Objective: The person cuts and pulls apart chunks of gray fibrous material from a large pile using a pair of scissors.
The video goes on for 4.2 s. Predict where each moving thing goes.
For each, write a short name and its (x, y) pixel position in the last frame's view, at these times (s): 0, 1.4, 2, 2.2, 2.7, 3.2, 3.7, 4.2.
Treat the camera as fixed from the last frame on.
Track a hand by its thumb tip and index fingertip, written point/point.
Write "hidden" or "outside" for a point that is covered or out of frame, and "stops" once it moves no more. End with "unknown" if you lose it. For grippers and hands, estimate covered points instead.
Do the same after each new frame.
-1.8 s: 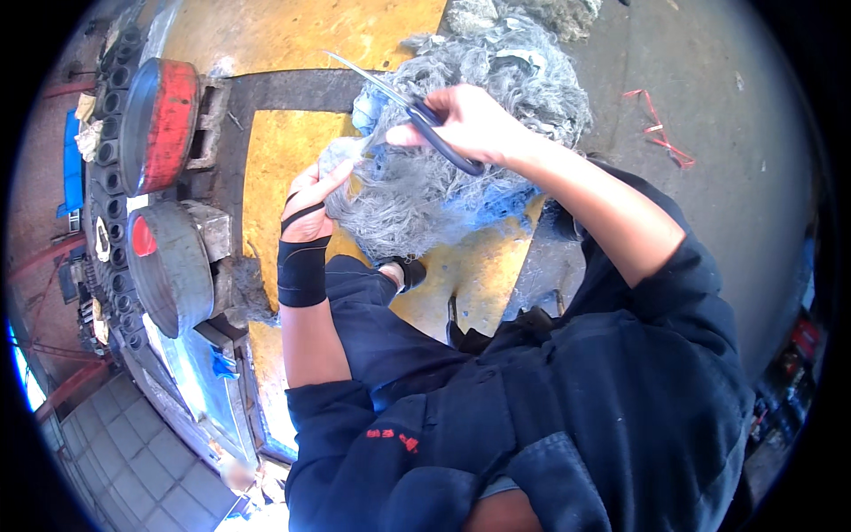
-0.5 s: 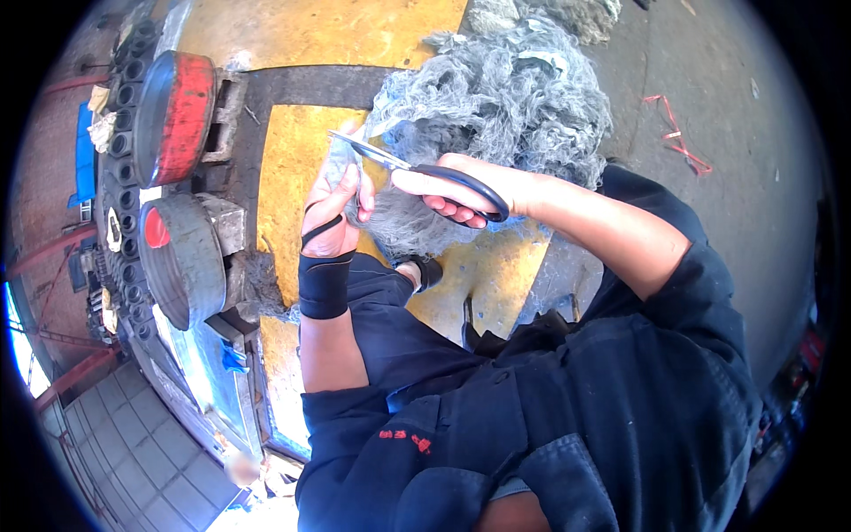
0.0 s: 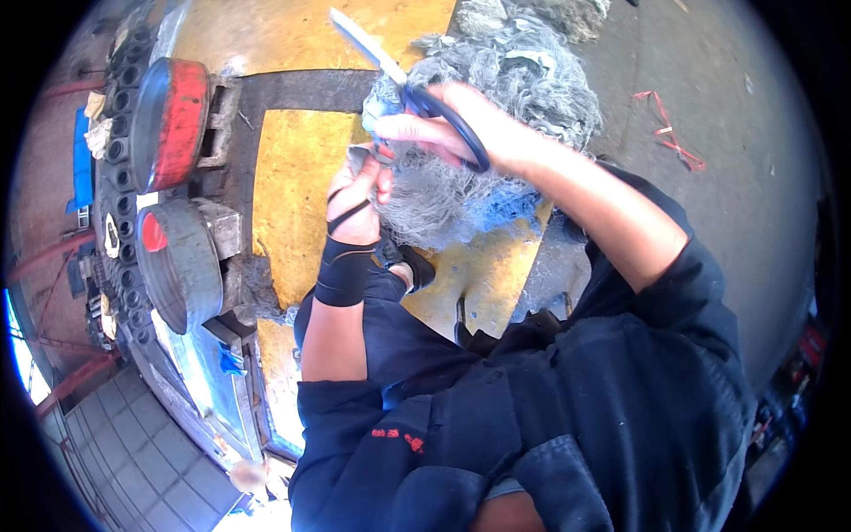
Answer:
black-handled scissors: (410, 93) (507, 92) (551, 69) (524, 83) (547, 58) (636, 62) (746, 78) (766, 131)
chunk of gray fibers: (419, 199) (148, 345) (230, 455) (261, 455) hidden hidden hidden hidden
left hand: (375, 154)/(387, 157) (56, 408)/(57, 403) (164, 497)/(160, 494) (181, 478)/(179, 477) (270, 251)/(265, 241) (475, 107)/(403, 101) (377, 132)/(370, 138) (301, 122)/(314, 115)
right hand: (389, 124)/(425, 147) (534, 110)/(541, 100) (543, 86)/(556, 84) (504, 95)/(514, 89) (510, 71)/(524, 71) (607, 126)/(609, 125) (729, 50)/(728, 80) (769, 103)/(763, 110)

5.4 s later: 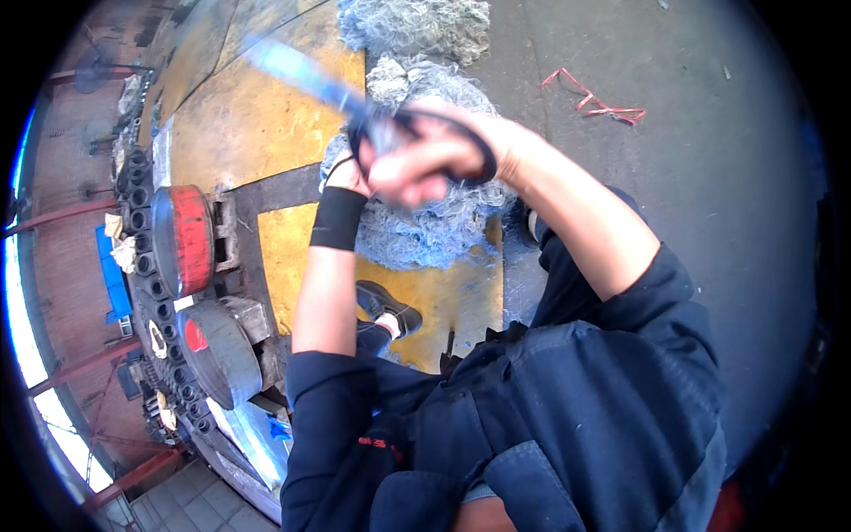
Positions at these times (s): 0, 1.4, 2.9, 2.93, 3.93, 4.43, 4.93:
black-handled scissors: (366, 113) (306, 150) (342, 284) (348, 280) outside outside (322, 143)
large pile of gray fibers: (423, 206) (423, 206) (423, 206) (423, 206) (369, 207) (397, 189) (394, 188)
chunk of gray fibers: (386, 199) (143, 258) (334, 313) (334, 313) (226, 338) (203, 361) (202, 314)
right hand: (379, 181)/(390, 179) (302, 183)/(320, 170) (354, 269)/(336, 268) (357, 264)/(341, 262) outside outside (324, 158)/(340, 146)

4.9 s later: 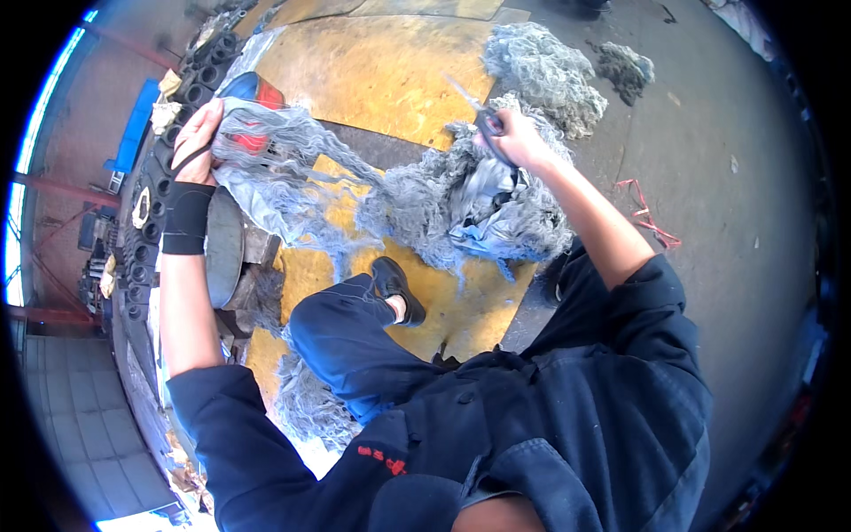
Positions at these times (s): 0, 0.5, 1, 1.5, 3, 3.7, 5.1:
black-handled scissors: (484, 120) (394, 159) (512, 31) (523, 117) (453, 134) (442, 142) (513, 102)
chunk of gray fibers: (286, 173) (287, 195) (292, 192) (409, 179) (416, 184) (442, 203) (427, 185)
left hand: (220, 104)/(232, 99) (155, 96)/(183, 85) (200, 152)/(214, 141) (327, 141)/(339, 140) (362, 149)/(369, 153) (428, 168)/(432, 164) (395, 162)/(400, 163)
right hand: (480, 131)/(492, 131) (383, 175)/(395, 183) (476, 52)/(489, 42) (515, 135)/(519, 129) (460, 155)/(462, 146) (455, 155)/(458, 142) (503, 91)/(519, 88)

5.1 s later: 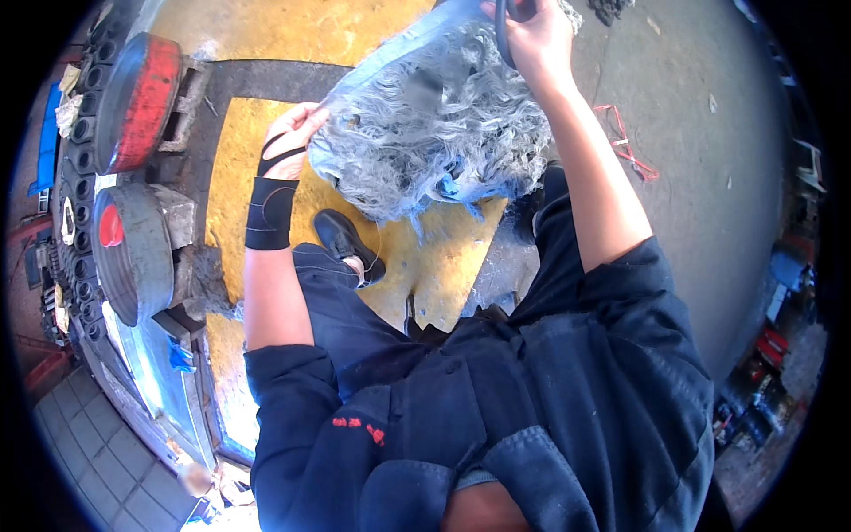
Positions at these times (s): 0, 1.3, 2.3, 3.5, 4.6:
black-handled scissors: (505, 20) (406, 160) (390, 149) (470, 42) (614, 26)
chunk of gray fibers: (379, 140) (366, 158) (363, 176) (385, 160) (124, 298)
left hand: (326, 110)/(334, 109) (329, 119)/(333, 123) (347, 132)/(361, 126) (328, 128)/(336, 126) unknown
right hand: (493, 4)/(516, 1) (383, 161)/(414, 197) (380, 149)/(419, 186) (447, 57)/(452, 54) (600, 37)/(609, 39)

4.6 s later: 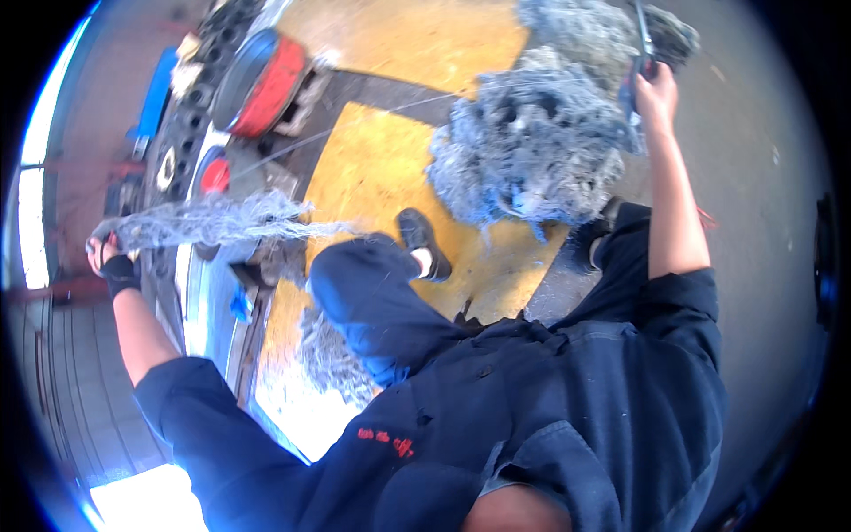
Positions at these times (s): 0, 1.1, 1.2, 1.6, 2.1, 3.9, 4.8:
black-handled scissors: (646, 56) (580, 61) (581, 76) (547, 70) (598, 62) (555, 93) (600, 82)
chunk of gray fibers: (219, 219) (287, 373) hidden hidden hidden hidden hidden
thin strand of gray fibers: hidden hidden hidden hidden (452, 110) (158, 255) (297, 351)
left hand: (92, 237)/(98, 236) (229, 327)/(226, 328) (254, 278)/(251, 277) (553, 164)/(539, 119) (431, 96)/(442, 103) (103, 256)/(107, 255) (264, 313)/(248, 314)
right hand: (635, 67)/(645, 69) (567, 65)/(571, 63) (557, 63)/(566, 63) (524, 88)/(521, 86) (568, 46)/(570, 56) (554, 119)/(572, 108) (584, 73)/(587, 78)

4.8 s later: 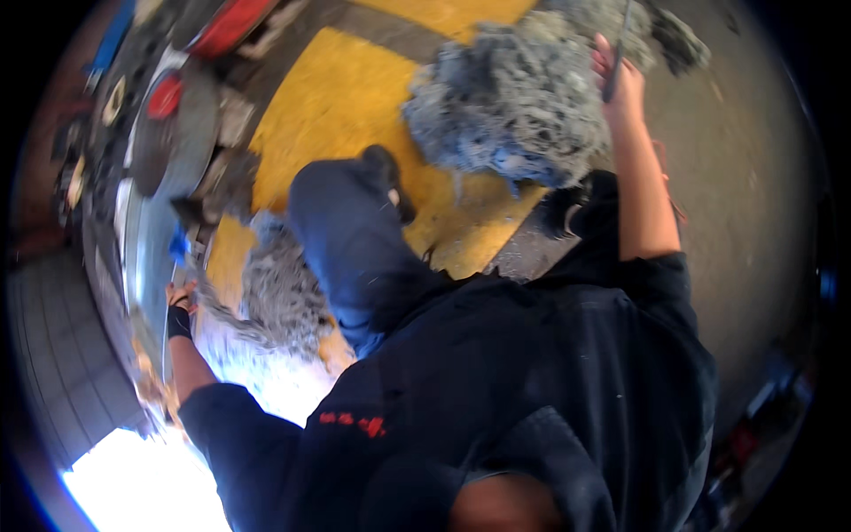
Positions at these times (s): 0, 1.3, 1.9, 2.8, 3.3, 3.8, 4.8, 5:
black-handled scissors: (617, 60) (634, 56) (542, 23) outside (685, 95) (703, 99) (517, 46) (460, 61)
chunk of gray fibers: hidden (516, 112) outside (401, 32) (440, 46) (421, 62) (377, 31) (371, 15)
left hand: (191, 272)/(173, 274) (509, 104)/(522, 95) outside (250, 11)/outside (215, 50)/(229, 36) (231, 39)/(244, 30) outside outside
right hand: (606, 48)/(603, 52) (627, 31)/(625, 38) (540, 30)/(541, 40) (533, 12)/(533, 14) (687, 87)/(682, 81) (699, 83)/(697, 81) (518, 43)/(513, 58) (459, 61)/(467, 67)

